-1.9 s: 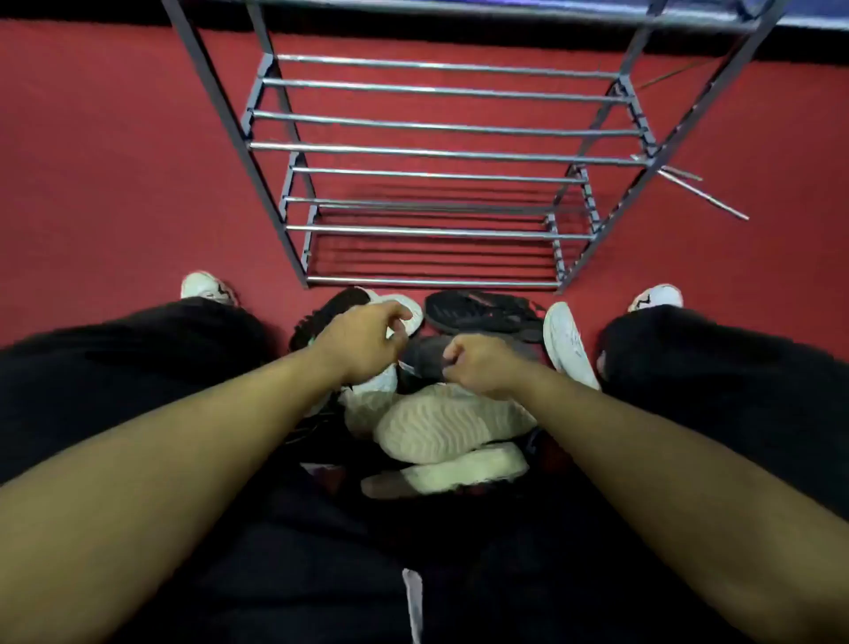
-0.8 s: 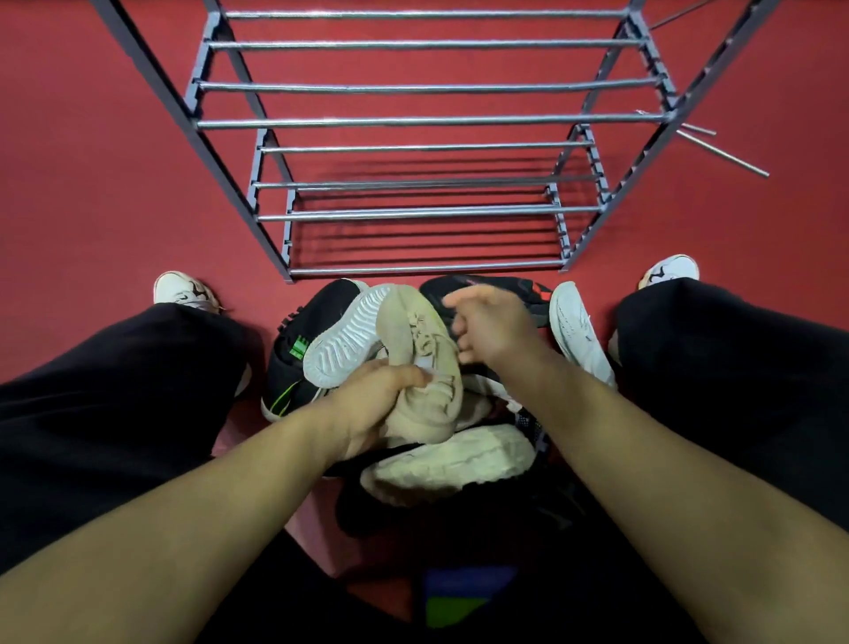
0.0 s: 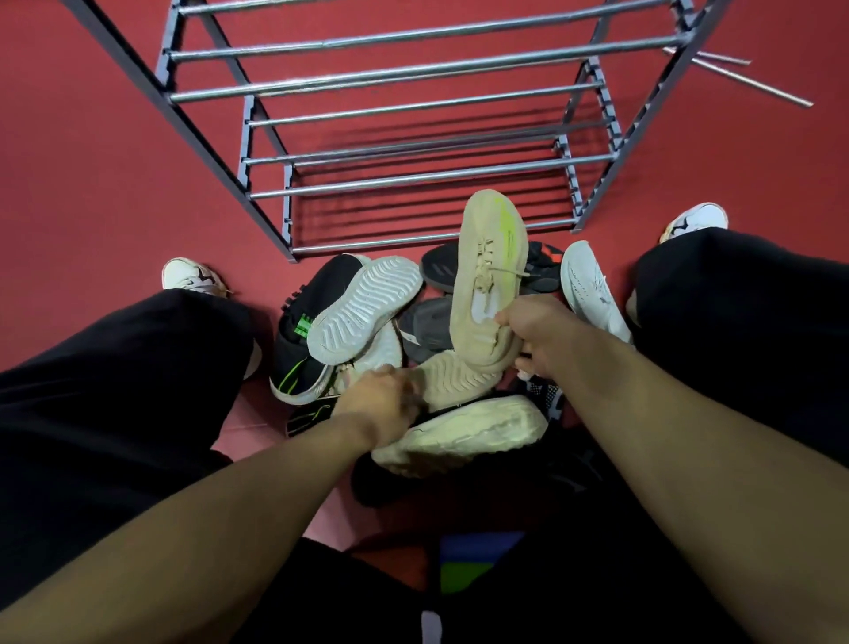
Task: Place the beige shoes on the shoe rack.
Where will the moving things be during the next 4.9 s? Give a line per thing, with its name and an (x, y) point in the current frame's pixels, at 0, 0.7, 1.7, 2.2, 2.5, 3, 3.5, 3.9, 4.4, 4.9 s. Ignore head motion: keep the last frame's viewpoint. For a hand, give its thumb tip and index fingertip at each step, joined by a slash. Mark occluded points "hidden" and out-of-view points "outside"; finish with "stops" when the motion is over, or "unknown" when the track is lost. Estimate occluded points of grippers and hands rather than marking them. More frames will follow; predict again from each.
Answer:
beige shoe with lime accent: (488, 279) (533, 249) (472, 303) (488, 261) (477, 288) (474, 310) (448, 291) (409, 213) (370, 181) (362, 187)
beige shoe with lime accent: (448, 380) hidden (448, 377) (364, 302) (363, 270) (380, 320) (353, 297) (330, 210) (320, 180) (318, 193)
beige striped CAPRO shoe: (462, 433) (448, 369) (400, 371) (441, 362) stops
left hand: (424, 408)/(414, 386) (436, 386)/(446, 359) (376, 393)/(360, 383) (401, 296)/(376, 278) (396, 332)/(397, 313) (384, 345)/(370, 325) (357, 319)/(358, 330) (336, 242)/(344, 243) (308, 219)/(315, 226) (318, 230)/(309, 240)
right hand: (499, 316)/(493, 317) (544, 268)/(529, 269) (509, 323)/(488, 324) (533, 273)/(519, 283) (515, 292)/(504, 301) (505, 324)/(494, 332) (482, 306)/(470, 313) (434, 240)/(423, 240) (393, 217)/(391, 226) (385, 212)/(395, 218)

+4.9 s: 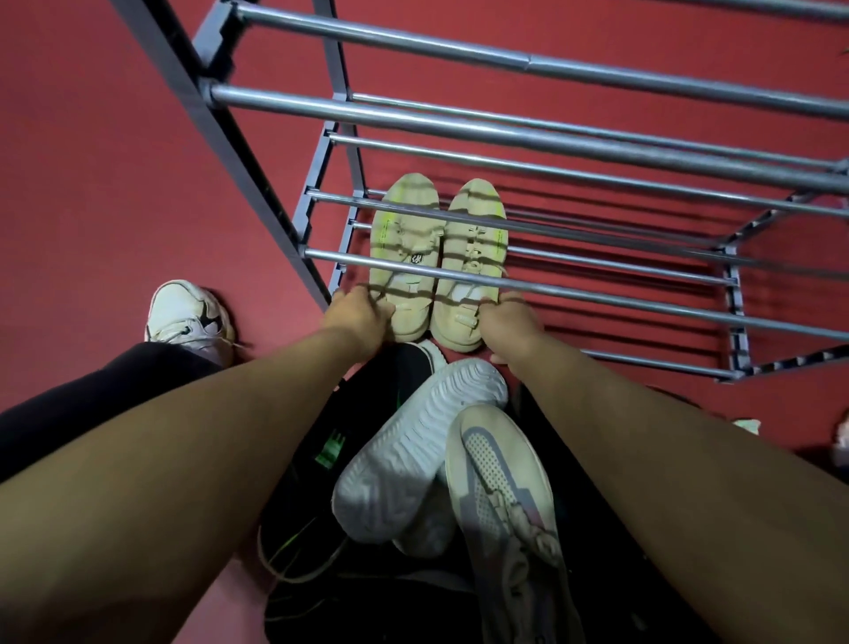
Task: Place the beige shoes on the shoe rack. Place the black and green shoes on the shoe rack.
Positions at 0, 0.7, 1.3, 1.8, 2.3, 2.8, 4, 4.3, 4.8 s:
black and green shoe: (332, 451) (345, 507) outside (582, 625) outside (708, 607) (718, 409) (714, 313) (660, 292)
black and green shoe: (371, 600) (371, 600) (371, 600) (389, 613) outside outside (603, 402) (616, 310) (628, 289)
left hand: (387, 300)/(369, 305) (379, 434)/(375, 412) (437, 493)/(469, 528) outside/(366, 576) outside (351, 625)/outside (538, 379)/(535, 388) (555, 317)/(538, 320) (557, 301)/(545, 327)
right hand: (485, 299)/(492, 304) (478, 464)/(481, 424) outside (604, 636)/(585, 598) outside/(593, 621) (705, 593)/(674, 567) (711, 438)/(695, 427) (711, 360)/(693, 335) (664, 343)/(663, 318)

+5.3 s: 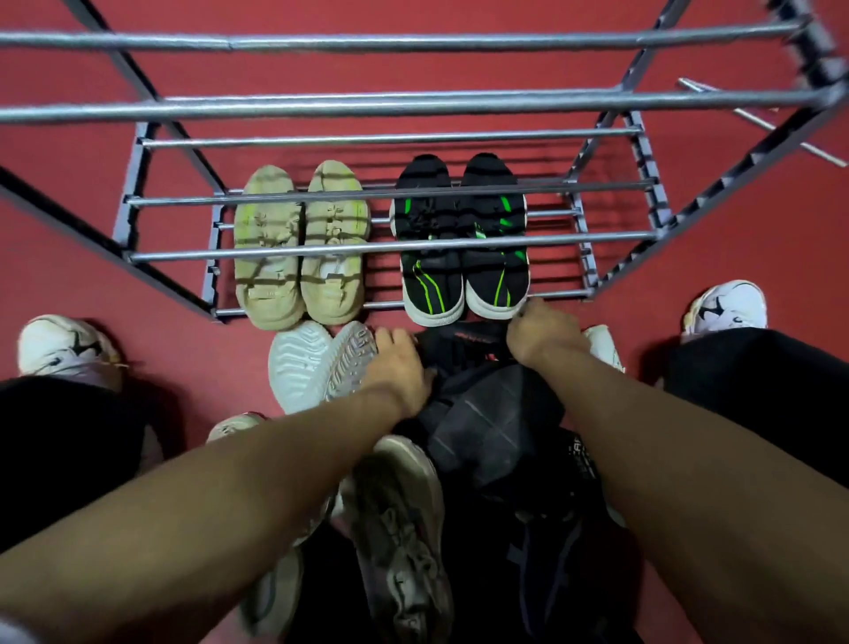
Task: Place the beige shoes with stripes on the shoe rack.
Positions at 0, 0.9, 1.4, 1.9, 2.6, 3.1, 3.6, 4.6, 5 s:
beige striped CAPRO shoe: (401, 538) (401, 538) (401, 538) (401, 538) (401, 538) (412, 606) (399, 544) (420, 450) (398, 391)
beige striped CAPRO shoe: (265, 564) (265, 564) (265, 564) (265, 564) (265, 564) (239, 548) (245, 543) (237, 484) (223, 440)
black shoe with red accents: (464, 348) (376, 396) (423, 508) (481, 472) (467, 418) (462, 407) stops
left hand: (431, 361)/(406, 341) (211, 316)/(243, 311) (267, 368)/(237, 320) (294, 495)/(253, 463) (258, 536)/(268, 522) (248, 580)/(257, 571) (267, 565)/(269, 557) (221, 482)/(222, 503) (205, 509)/(225, 431)
right hand: (515, 320)/(525, 314) (462, 512)/(490, 351) (471, 521)/(470, 498) (500, 475)/(524, 457) (482, 512)/(462, 476) (407, 582)/(388, 539) (386, 505)/(400, 488) (401, 548)/(410, 524) (418, 508)/(400, 491)

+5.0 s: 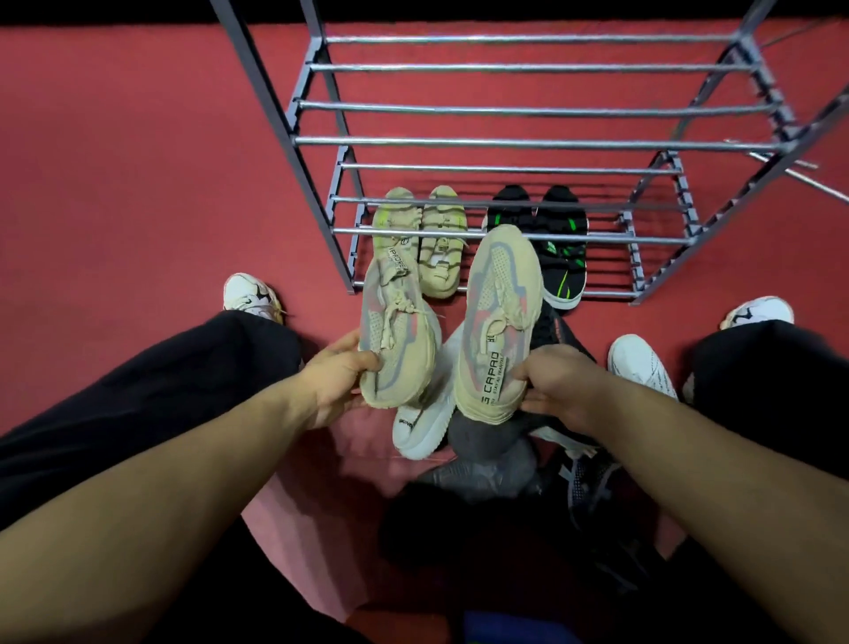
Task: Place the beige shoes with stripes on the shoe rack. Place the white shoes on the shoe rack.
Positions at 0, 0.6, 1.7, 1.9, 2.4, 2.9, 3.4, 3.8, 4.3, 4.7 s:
beige striped CAPRO shoe: (497, 323) (546, 325) (549, 334) (546, 301) (543, 264) (467, 191) (453, 183) stops
beige striped CAPRO shoe: (398, 328) (458, 394) (450, 407) (434, 344) (414, 256) (399, 175) stops
white shoe with ribbed sole: (427, 412) (427, 412) (427, 412) (427, 412) (427, 412) (427, 412) (427, 412) (427, 412) (427, 412) (450, 401)
left hand: (381, 369)/(392, 329) (460, 410)/(444, 436) (425, 404)/(399, 410) (408, 342)/(395, 367) (385, 260)/(387, 292) (381, 182)/(387, 220) (378, 187)/(379, 216) (445, 297)/(457, 288) (455, 398)/(450, 386) (439, 425)/(416, 429)
right hand: (511, 384)/(499, 375) (572, 346)/(567, 349) (578, 349)/(576, 362) (573, 329)/(564, 336) (563, 289)/(551, 302) (486, 211)/(485, 218) (471, 195)/(466, 209) (547, 322)/(529, 314) (574, 404)/(561, 409) (511, 398)/(505, 404)

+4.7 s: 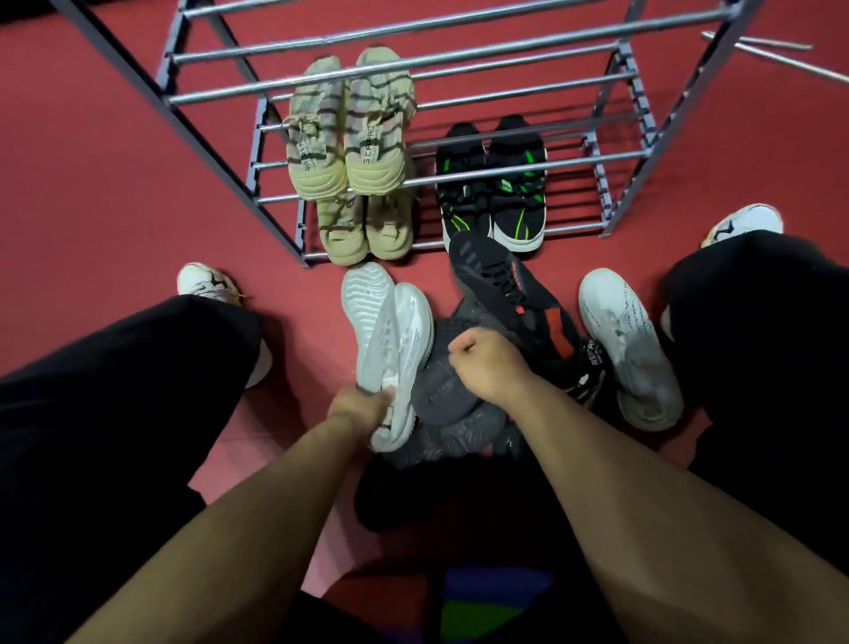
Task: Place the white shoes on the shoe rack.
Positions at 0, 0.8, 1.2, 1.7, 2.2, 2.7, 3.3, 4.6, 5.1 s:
white shoe with ribbed sole: (398, 365) (454, 331) (453, 329) (451, 331) (454, 331) (452, 331) (448, 266) hidden (534, 98)
white shoe with ribbed sole: (366, 308) (366, 308) (368, 328) (358, 346) (367, 355) (372, 350) (351, 293) hidden hidden
left hand: (395, 391)/(376, 398) (377, 373)/(374, 356) (383, 370)/(385, 383) (393, 423)/(373, 401) (342, 392)/(329, 400) (359, 376)/(363, 392) (329, 307)/(327, 310) unknown
right hand: (458, 354)/(456, 360) (461, 369)/(467, 378) (460, 367)/(466, 376) (453, 364)/(464, 368) (456, 365)/(463, 364) (455, 366)/(465, 364) (454, 252)/(470, 258) unknown

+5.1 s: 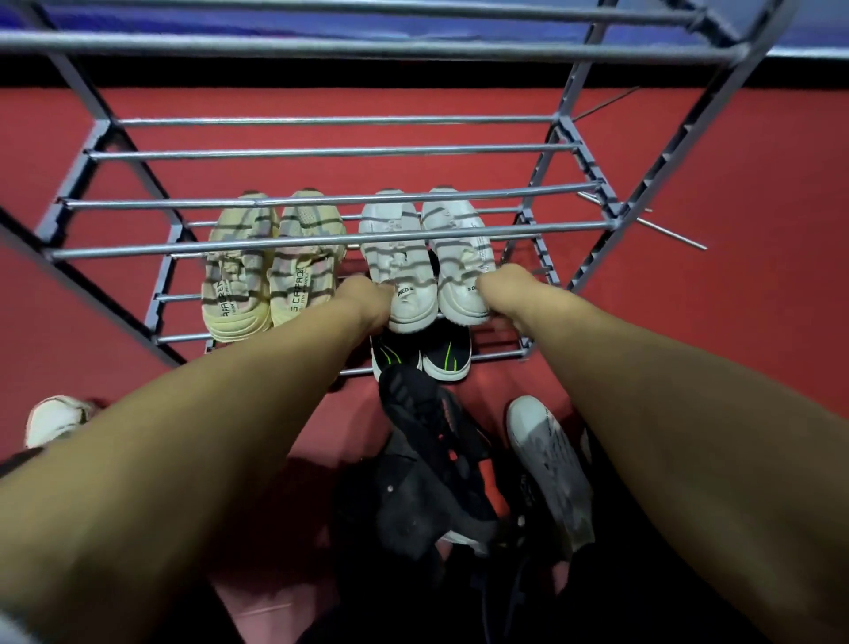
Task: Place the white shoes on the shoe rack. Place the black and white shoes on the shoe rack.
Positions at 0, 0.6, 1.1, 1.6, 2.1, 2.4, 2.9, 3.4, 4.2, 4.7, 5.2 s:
black shoe with red accents: (444, 442) (444, 442) (447, 446) (460, 469) (449, 500) (461, 472) (476, 485) stops
black shoe with orange marks: (418, 502) (418, 502) (412, 508) (410, 501) (303, 527) (315, 515) (310, 533) (305, 515) (264, 490) stops
white shoe with black sole: (464, 540) (464, 540) (464, 540) (464, 540) (464, 540) (464, 540) (464, 540) (405, 504) (394, 525) stops
white shoe with black sole: (549, 467) (549, 467) (549, 467) (549, 467) (549, 467) (549, 467) (549, 467) (549, 467) (549, 467) (556, 475) (562, 482)
right hand: (486, 287)/(476, 290) (495, 470)/(501, 471) (484, 490)/(500, 484) (492, 483)/(497, 494) (483, 527)/(484, 541) (510, 487)/(537, 475) (445, 545)/(432, 498) (457, 533)/(455, 484) (519, 473)/(512, 489) unknown

